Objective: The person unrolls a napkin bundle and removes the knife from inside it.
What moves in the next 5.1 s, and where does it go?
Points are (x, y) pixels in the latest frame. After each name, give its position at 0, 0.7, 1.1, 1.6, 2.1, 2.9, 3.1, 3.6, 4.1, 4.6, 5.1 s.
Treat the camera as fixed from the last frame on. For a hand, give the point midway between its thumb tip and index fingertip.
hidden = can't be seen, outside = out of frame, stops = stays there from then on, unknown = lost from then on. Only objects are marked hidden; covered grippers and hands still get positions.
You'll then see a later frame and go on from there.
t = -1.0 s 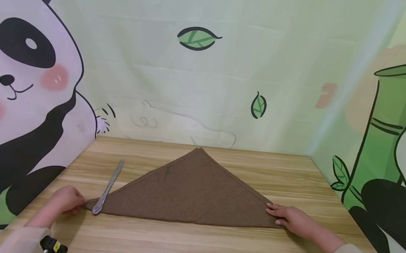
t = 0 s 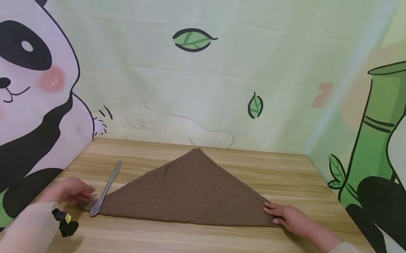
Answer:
silver table knife: (107, 187) (107, 187) (107, 187) (108, 187) (108, 187) (108, 181) (112, 176) (125, 167) (146, 159) (168, 152) (196, 151)
left hand: (101, 189) (111, 188) (110, 188) (110, 187) (111, 187) (111, 182) (115, 178) (129, 171) (150, 163) (170, 157) (195, 156)

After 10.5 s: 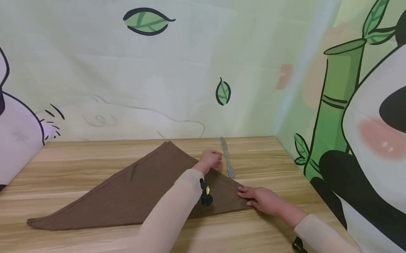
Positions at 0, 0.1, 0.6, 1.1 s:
left hand: (219, 153) (216, 152) (195, 155) (181, 159)

